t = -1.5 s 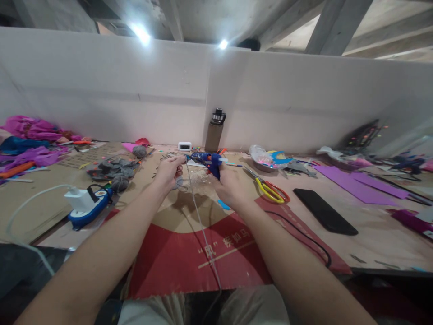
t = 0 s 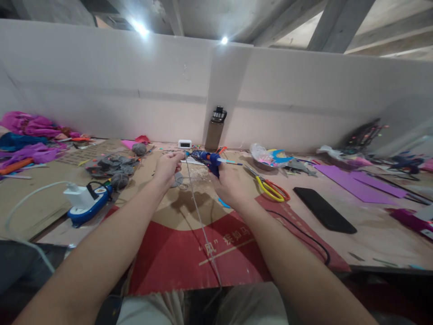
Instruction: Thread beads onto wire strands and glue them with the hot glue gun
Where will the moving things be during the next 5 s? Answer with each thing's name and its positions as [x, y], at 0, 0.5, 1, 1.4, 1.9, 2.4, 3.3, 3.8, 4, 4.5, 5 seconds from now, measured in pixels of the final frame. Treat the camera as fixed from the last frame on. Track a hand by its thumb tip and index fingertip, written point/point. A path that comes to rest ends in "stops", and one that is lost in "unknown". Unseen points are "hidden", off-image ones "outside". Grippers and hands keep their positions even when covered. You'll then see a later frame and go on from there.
blue hot glue gun: [210, 160] [213, 159] [227, 169] [239, 177] stops
small gray yarn-wrapped ball with trailing strand: [186, 154] [185, 154] [189, 154] [197, 160] [203, 160] [202, 162] [203, 162] [208, 165] [209, 167] [205, 167] [204, 166]
left hand: [188, 154]/[184, 157] [185, 154]/[182, 157] [187, 154]/[188, 155] [195, 159]/[196, 160] [202, 161]/[201, 162] [202, 162]/[200, 162] [203, 162]/[201, 162] [206, 162]/[209, 163] [208, 165]/[211, 165] [205, 168]/[206, 171] [203, 164]/[203, 166]

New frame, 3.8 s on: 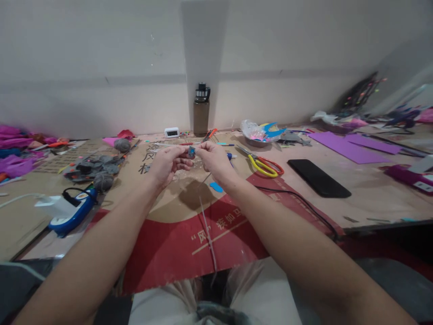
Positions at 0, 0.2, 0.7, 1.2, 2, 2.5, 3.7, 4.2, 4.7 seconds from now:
small gray yarn-wrapped ball with trailing strand: [191, 153] [193, 154] [189, 155] [187, 154] [151, 139] [147, 140] [166, 141] [176, 142] [173, 145]
left hand: [187, 150]/[192, 150] [190, 153]/[194, 152] [188, 156]/[190, 159] [186, 152]/[187, 155] [151, 139]/[149, 141] [147, 139]/[144, 141] [162, 139]/[166, 139] [174, 143]/[176, 141] [175, 141]/[173, 144]
right hand: [197, 149]/[198, 153] [198, 152]/[199, 155] [192, 157]/[194, 152] [190, 156]/[193, 162] [173, 185]/[170, 189] [178, 178]/[181, 184] [198, 163]/[203, 172] [226, 130]/[223, 128] [232, 160]/[239, 163]

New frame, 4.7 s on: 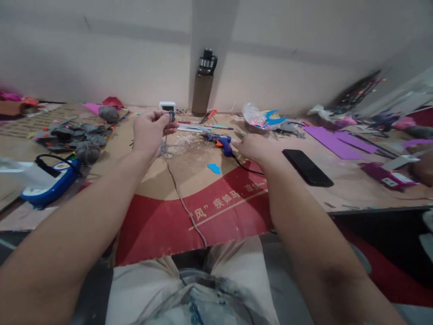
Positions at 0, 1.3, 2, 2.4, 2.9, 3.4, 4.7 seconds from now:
blue hot glue gun: [222, 143] [206, 122] [206, 123] [206, 123] [205, 123] [205, 122] [219, 120]
left hand: [174, 113]/[171, 116] [173, 120]/[171, 124] [178, 121]/[177, 124] [177, 121]/[176, 123] [177, 121]/[176, 124] [177, 120]/[176, 124] [172, 120]/[170, 122]
right hand: [230, 142]/[237, 147] [202, 137]/[201, 131] [202, 138]/[201, 129] [202, 138]/[201, 130] [201, 137]/[200, 127] [201, 138]/[200, 129] [211, 135]/[211, 136]

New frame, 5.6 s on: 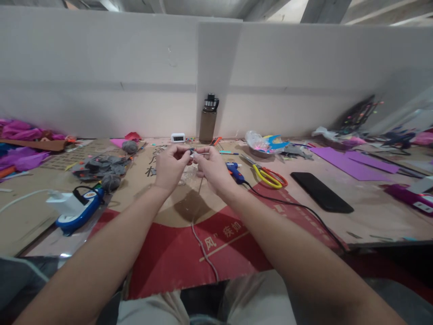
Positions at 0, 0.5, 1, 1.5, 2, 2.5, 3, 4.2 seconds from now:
small gray yarn-wrapped ball with trailing strand: [191, 154] [197, 155] [200, 156] [198, 156] [196, 157] [198, 159] [200, 162] [175, 144]
left hand: [190, 152]/[191, 151] [197, 154]/[196, 153] [202, 156]/[202, 154] [199, 154]/[198, 155] [196, 154]/[194, 156] [199, 156]/[198, 157] [200, 162]/[203, 160] [174, 143]/[173, 145]
right hand: [194, 154]/[198, 153] [202, 152]/[202, 157] [203, 148]/[205, 158] [202, 149]/[204, 160] [198, 152]/[202, 161] [201, 153]/[201, 155] [202, 157]/[202, 162] [209, 156]/[209, 165]

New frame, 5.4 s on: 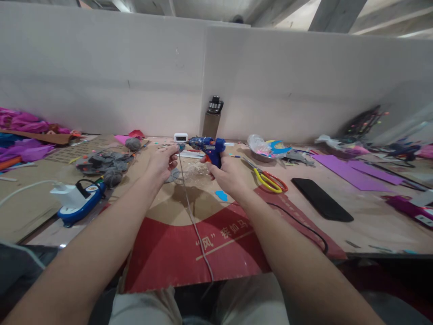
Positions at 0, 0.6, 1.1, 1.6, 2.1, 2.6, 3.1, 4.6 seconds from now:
blue hot glue gun: [211, 148] [209, 151] [207, 151] [207, 151] [220, 161] [234, 172] stops
small gray yarn-wrapped ball with trailing strand: [181, 147] [184, 149] [184, 148] [184, 148] [179, 143] [189, 153] [194, 150] [203, 153]
left hand: [179, 147]/[176, 149] [183, 147]/[181, 148] [184, 147]/[181, 149] [185, 147]/[181, 150] [177, 143]/[177, 143] [188, 151]/[190, 149] [193, 149]/[194, 148] [203, 154]/[202, 155]

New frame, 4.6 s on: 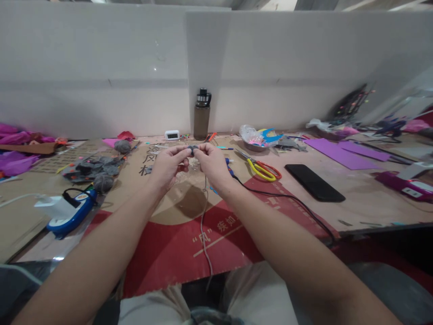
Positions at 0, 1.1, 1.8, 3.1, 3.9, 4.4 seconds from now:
blue hot glue gun: [229, 166] hidden hidden hidden [198, 144] [195, 146]
small gray yarn-wrapped ball with trailing strand: [192, 150] [148, 143] [146, 144] [167, 143] stops
left hand: [192, 151]/[191, 152] [148, 144]/[147, 145] [147, 145]/[144, 146] [168, 143]/[166, 145] [167, 144]/[163, 150] [168, 144]/[164, 151]
right hand: [194, 149]/[195, 154] [191, 156]/[190, 161] [195, 192]/[197, 194] unknown

